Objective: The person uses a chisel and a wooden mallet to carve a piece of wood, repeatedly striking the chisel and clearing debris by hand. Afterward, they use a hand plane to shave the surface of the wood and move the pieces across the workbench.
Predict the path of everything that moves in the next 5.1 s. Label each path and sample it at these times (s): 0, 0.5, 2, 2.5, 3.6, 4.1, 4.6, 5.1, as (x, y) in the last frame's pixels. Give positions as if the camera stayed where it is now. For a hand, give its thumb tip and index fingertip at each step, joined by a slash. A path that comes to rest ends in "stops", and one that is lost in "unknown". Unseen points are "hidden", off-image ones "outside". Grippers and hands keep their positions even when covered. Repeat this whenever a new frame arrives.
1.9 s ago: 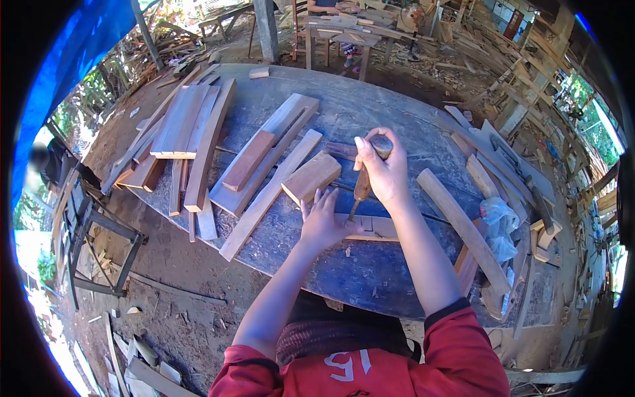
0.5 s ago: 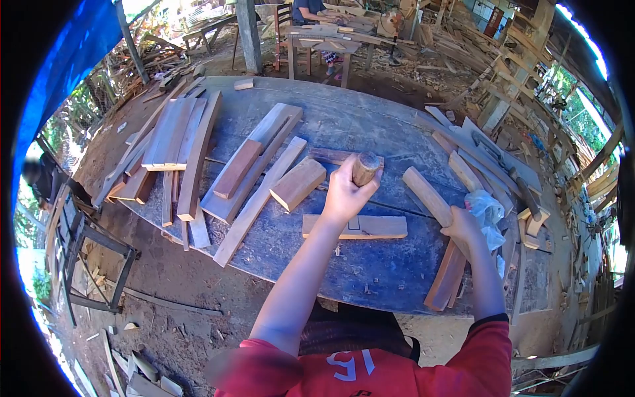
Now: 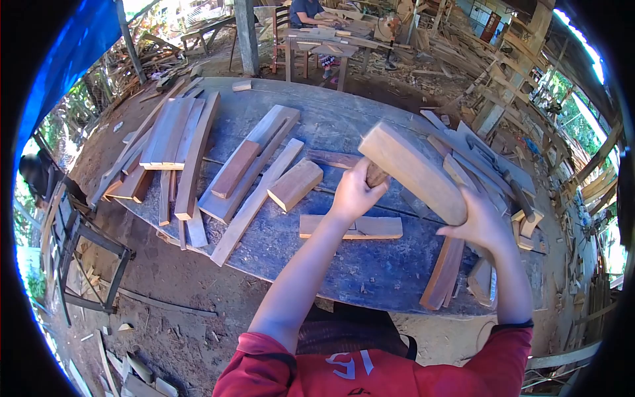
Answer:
wooden-handled chisel: (371, 181) (357, 179) (355, 181) (357, 181) (348, 183) (351, 172) (349, 176) (351, 170)
long wooden mallet stick: (443, 197) (468, 165) (433, 203) (477, 158) (435, 215) stops
left hand: (389, 179)/(379, 166) (375, 172)/(366, 166) (372, 176)/(362, 169) (373, 176)/(363, 165) (367, 177)/(356, 167) (372, 177)/(359, 159) (333, 241)/(315, 211) (335, 238)/(315, 210)
right hand: (448, 230)/(455, 188) (458, 196)/(474, 168) (446, 235)/(451, 202) (454, 208)/(466, 163) (425, 212)/(437, 202) (332, 170)/(331, 156) (335, 152)/(341, 156) (348, 138)/(349, 143)

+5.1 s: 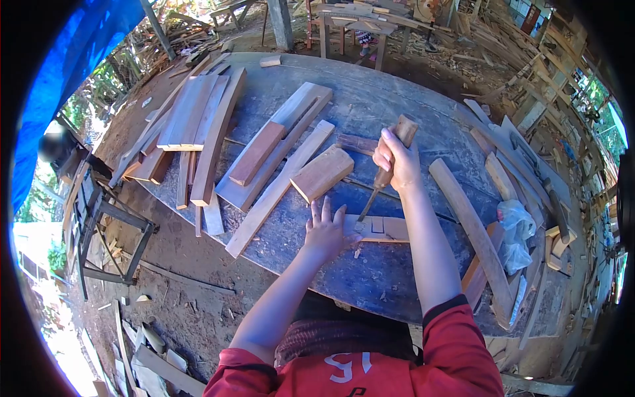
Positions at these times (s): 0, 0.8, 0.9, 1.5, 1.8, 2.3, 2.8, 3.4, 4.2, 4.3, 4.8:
wooden-handled chisel: (386, 169) (398, 174) (397, 177) (397, 193) (395, 194) (393, 191) (385, 191) (377, 201) (378, 192) (378, 191) (389, 176)
right hand: (384, 129)/(386, 135) (396, 147)/(406, 144) (396, 157)/(404, 147) (413, 165)/(414, 173) (410, 164)/(411, 172) (393, 161)/(396, 170) (384, 161)/(388, 171) (367, 179)/(374, 188) (369, 165)/(375, 173) (369, 163)/(372, 171) (374, 178)/(389, 150)

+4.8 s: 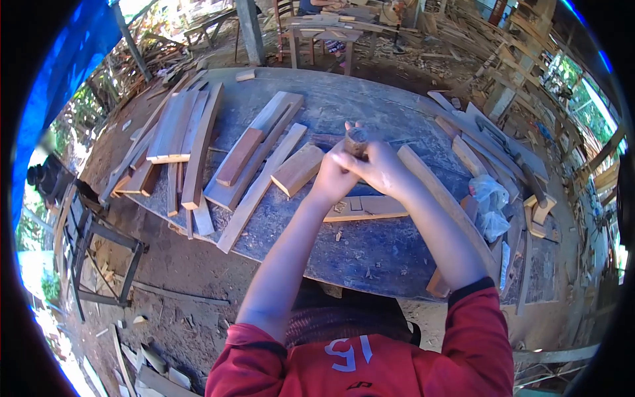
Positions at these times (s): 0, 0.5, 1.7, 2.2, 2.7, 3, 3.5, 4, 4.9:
wooden-handled chisel: (352, 154) (363, 164) (361, 165) (358, 164) (358, 164) (352, 160) (347, 160) (345, 159) (310, 174)
long wooden mallet stick: (451, 206) (447, 202) (446, 160) (512, 139) (427, 174) (450, 140) (443, 145) (452, 141) (420, 203)
left hand: (368, 163)/(367, 149) (375, 165)/(366, 155) (370, 169)/(359, 158) (369, 168)/(360, 156) (367, 167)/(359, 154) (362, 163)/(354, 153) (356, 161)/(351, 154) (356, 160)/(349, 156) (327, 169)/(323, 169)
right hand: (339, 154)/(351, 134) (442, 220)/(461, 197) (464, 205)/(477, 177) (473, 182)/(487, 163) (447, 210)/(466, 175) (445, 197)/(468, 160) (447, 198)/(462, 161) (433, 188)/(453, 161) (346, 221)/(346, 190)

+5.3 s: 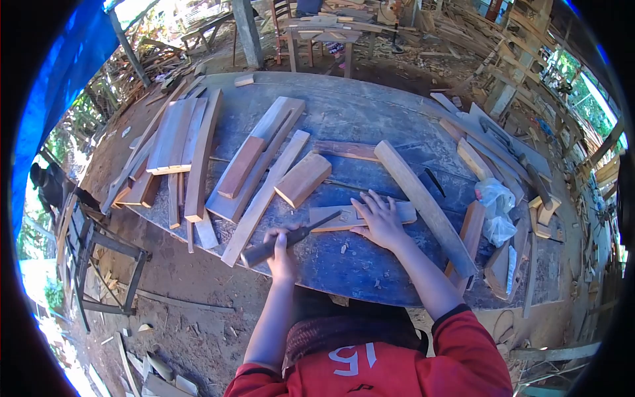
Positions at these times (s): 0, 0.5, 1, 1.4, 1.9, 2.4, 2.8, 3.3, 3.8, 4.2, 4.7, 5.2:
wooden-handled chisel: (288, 239) (292, 242) (312, 209) (318, 206) (323, 204) (316, 198) stops
dark folded sandpaper sheet: (432, 184) (432, 184) (432, 184) (432, 184) (432, 184) (432, 184) (432, 184) (421, 175) (311, 207) (305, 212) (371, 210) (384, 200)
left hand: (284, 235)/(284, 234) (279, 245)/(290, 231) (296, 202)/(314, 198) (298, 199)/(317, 196) (307, 198)/(324, 201) (313, 222)/(326, 222) (274, 241)/(288, 239) (267, 245)/(283, 242) (288, 217)/(284, 184) (289, 226)/(285, 207) (276, 247)/(268, 236) (198, 206)/(175, 198)
right hand: (353, 230)/(356, 200) (357, 231)/(361, 200) (493, 254)/(500, 241) (509, 269)/(516, 266) (511, 269)/(518, 266) (498, 232)/(502, 226) (439, 202)/(445, 199) (430, 191)/(434, 178) (343, 197)/(340, 188) (309, 215)/(301, 199) (358, 229)/(360, 212) (364, 216)/(367, 196)

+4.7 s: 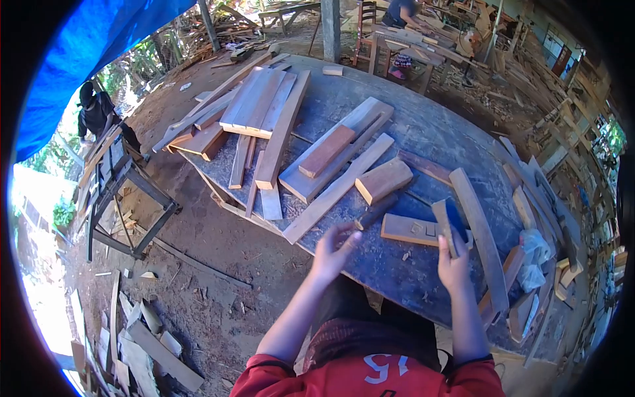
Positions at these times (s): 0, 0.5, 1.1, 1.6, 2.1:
dark folded sandpaper sheet: (449, 226) (452, 222) (445, 224) (453, 222) (442, 175)
long thick wooden beam: (282, 128) (282, 128) (286, 109) (328, 107) (346, 110)
left hand: (360, 237)/(350, 224) (280, 174)/(257, 158) (268, 149)/(257, 142) (235, 112)/(244, 101) (280, 47)/(298, 19)
right hand: (441, 239)/(443, 225) (434, 230)/(440, 213) (436, 224)/(439, 212) (444, 213)/(448, 209) (440, 161)/(441, 168)

